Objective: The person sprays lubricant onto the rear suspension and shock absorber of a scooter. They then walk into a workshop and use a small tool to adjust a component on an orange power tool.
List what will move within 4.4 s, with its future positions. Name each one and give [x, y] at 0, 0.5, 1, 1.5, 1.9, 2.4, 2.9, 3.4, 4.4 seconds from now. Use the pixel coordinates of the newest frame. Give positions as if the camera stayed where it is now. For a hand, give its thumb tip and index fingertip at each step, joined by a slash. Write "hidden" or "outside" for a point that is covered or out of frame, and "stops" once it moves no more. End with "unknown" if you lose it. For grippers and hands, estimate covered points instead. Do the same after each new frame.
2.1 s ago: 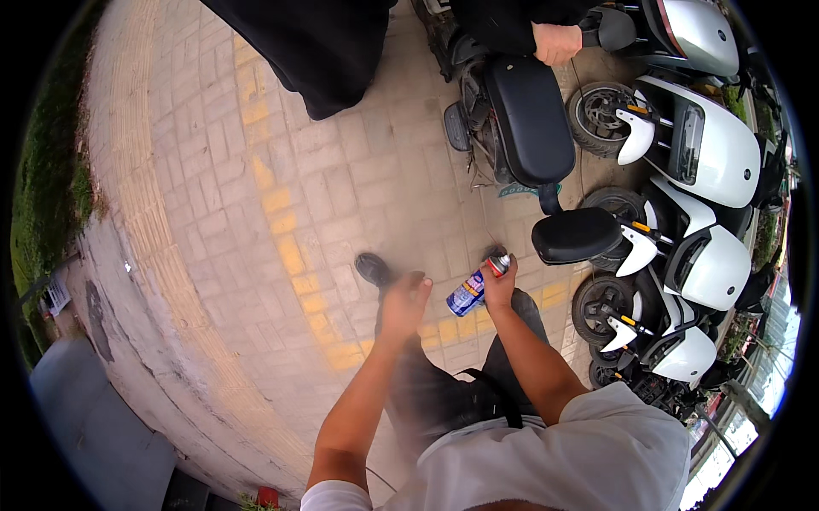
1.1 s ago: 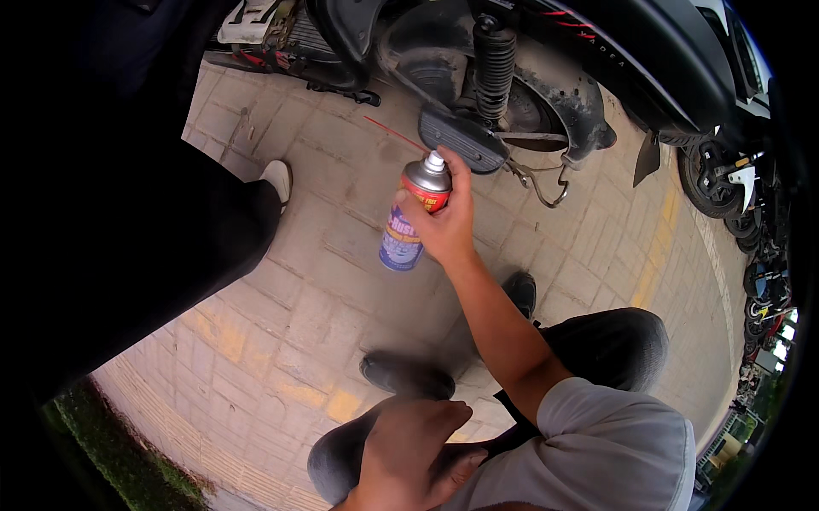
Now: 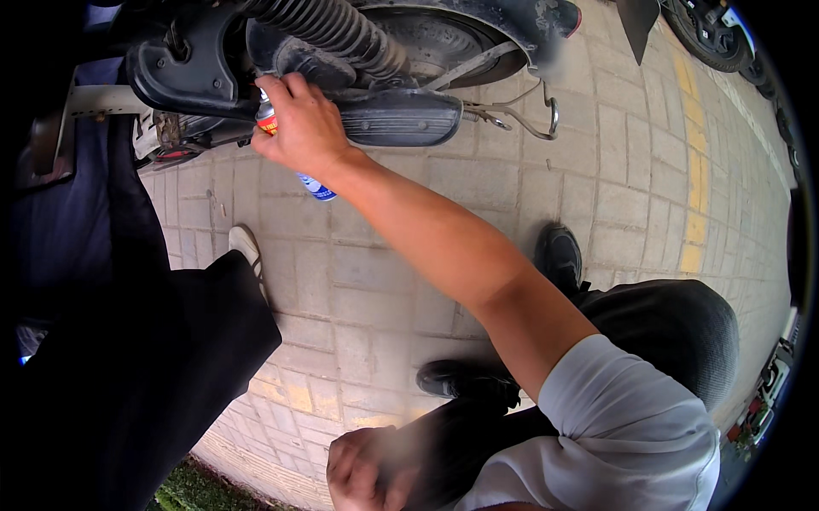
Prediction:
blue and red lubricant spray can with straw: [287, 138] [290, 136] [287, 133] [328, 177] [441, 217] [474, 223] [492, 228] [450, 253] [426, 251]
left hand: [415, 463]/[391, 434] [423, 458]/[400, 430] [422, 456]/[400, 429] [433, 450]/[412, 422] [499, 444]/[492, 405] [492, 436]/[472, 404] [513, 424]/[497, 387] [511, 433]/[492, 402] unknown
right hand: [263, 130]/[266, 81] [263, 130]/[264, 81] [261, 126]/[264, 76] [302, 166]/[307, 110] [415, 214]/[438, 148] [445, 215]/[481, 148] [474, 216]/[505, 153] [441, 235]/[458, 168] [414, 238]/[425, 174]

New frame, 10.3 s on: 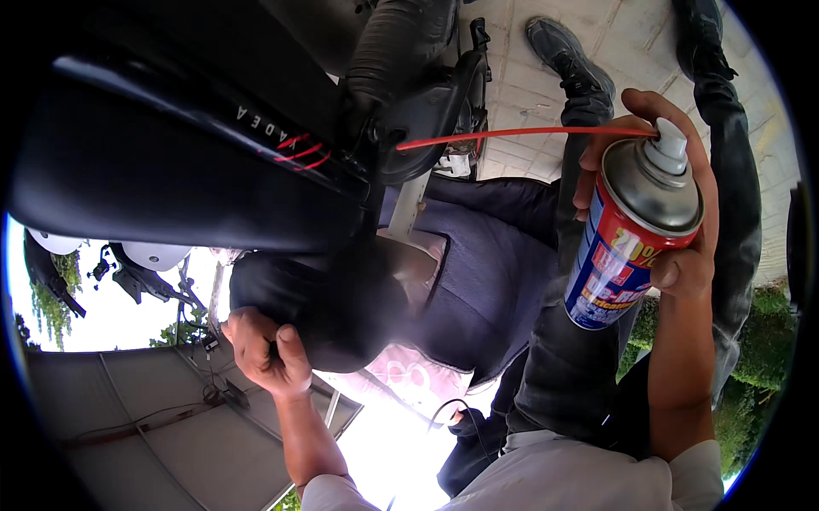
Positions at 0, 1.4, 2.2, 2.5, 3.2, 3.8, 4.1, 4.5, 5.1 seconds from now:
blue and red lubricant spray can with straw: [630, 230] [633, 165] [743, 350] [727, 453] outside outside outside [613, 482] [663, 383]
left hand: [295, 323]/[282, 337] [328, 323]/[296, 308] [314, 320]/[293, 289] [314, 285]/[303, 257] [355, 225]/[327, 228] [616, 297]/[629, 290] [680, 324]/[692, 318] [661, 372]/[668, 365] [680, 390]/[660, 379]
right hand: [665, 275]/[614, 86] [653, 204]/[612, 65] [708, 428]/[762, 121] unknown

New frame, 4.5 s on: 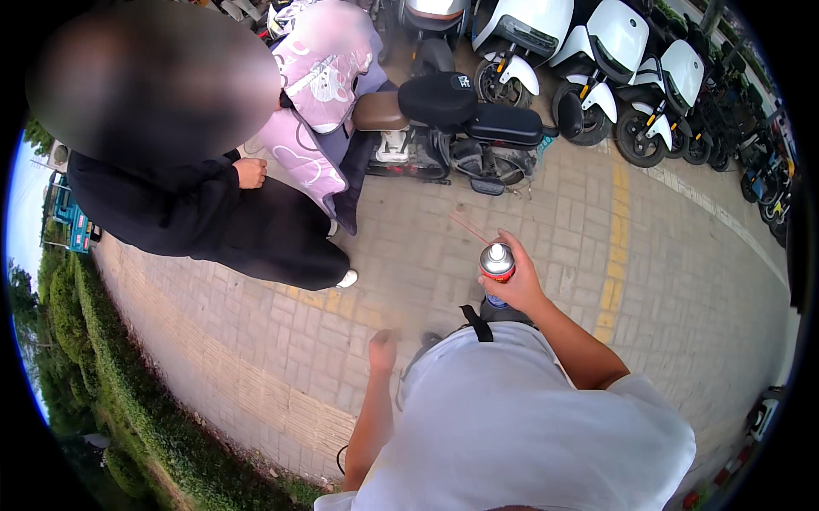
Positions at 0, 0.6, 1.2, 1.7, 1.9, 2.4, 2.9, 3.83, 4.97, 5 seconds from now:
blue and red lubricant spray can with straw: [496, 271] [381, 355] [355, 406] [364, 423] [346, 422] [321, 421] [320, 413] [303, 416] [214, 339] [214, 336]
left hand: [398, 332]/[400, 336] [399, 371]/[379, 349] [375, 421]/[353, 406] [383, 435]/[363, 422] [364, 432]/[345, 419] [336, 429]/[319, 418] [335, 423]/[317, 410] [318, 427]/[304, 417] [224, 343]/[217, 338] [221, 341]/[214, 336]
right hand: [485, 281]/[503, 234] [442, 244]/[456, 219] [524, 400]/[531, 395] [501, 392]/[506, 383] [502, 390]/[507, 384] [472, 396]/[482, 387] [468, 393]/[477, 385] [429, 335]/[441, 317] [270, 248]/[276, 247] [277, 256]/[284, 255]

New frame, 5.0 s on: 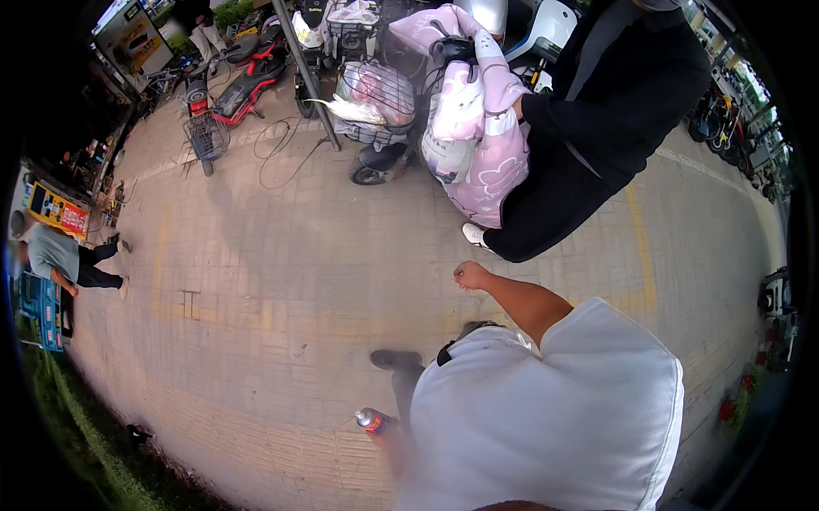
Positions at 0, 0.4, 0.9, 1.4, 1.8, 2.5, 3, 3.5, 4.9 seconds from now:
blue and red lubricant spray can with straw: [371, 422] [275, 416] [222, 354] [208, 342] [138, 267] [129, 232] [111, 175] [110, 171] [91, 150]
left hand: [390, 422]/[369, 422] [298, 418]/[280, 417] [249, 369]/[240, 364] [241, 351]/[235, 354] [160, 278]/[154, 279] [149, 247]/[146, 256] [124, 183]/[122, 188] [124, 180]/[122, 189] [99, 155]/[98, 161]
right hand: [460, 284]/[460, 282] [456, 333]/[458, 336] [356, 269]/[362, 264] [388, 153]/[401, 158] [263, 226]/[265, 225] [167, 143]/[171, 143] [188, 151]/[189, 152] [158, 114]/[160, 115] [104, 138]/[107, 137]

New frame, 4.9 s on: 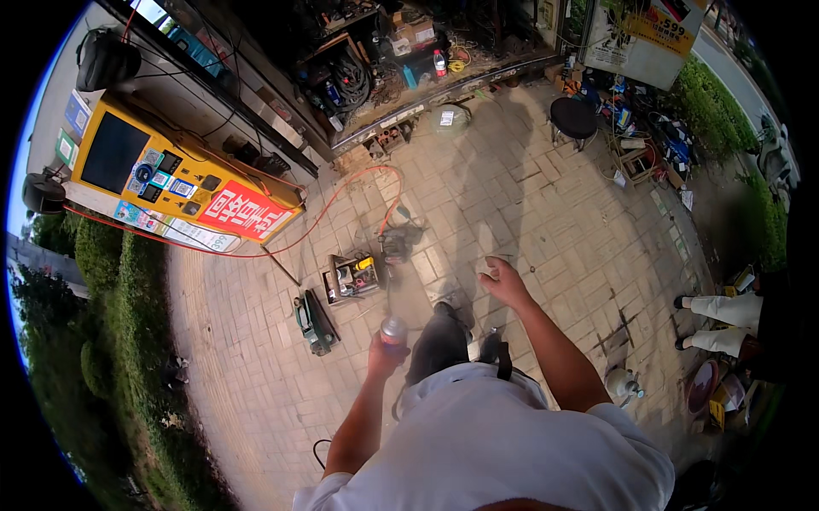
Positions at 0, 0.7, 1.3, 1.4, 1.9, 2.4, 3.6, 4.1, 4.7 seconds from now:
blue and red lubricant spray can with straw: [393, 335] [396, 115] [318, 108] [320, 107] [318, 114] [325, 111] hidden hidden hidden
left hand: [413, 351]/[394, 335] [412, 155]/[399, 137] [336, 130]/[322, 136] [334, 131]/[321, 137] [330, 139]/[317, 144] [427, 150]/[431, 162] [436, 24]/[435, 26] [381, 5]/[384, 8] outside
right hand: [475, 282]/[485, 260] [406, 153]/[418, 136] [405, 139]/[407, 135] [411, 137]/[412, 133] [410, 126]/[410, 124] [425, 114]/[427, 116] [470, 30]/[473, 30] [450, 4]/[452, 5] outside

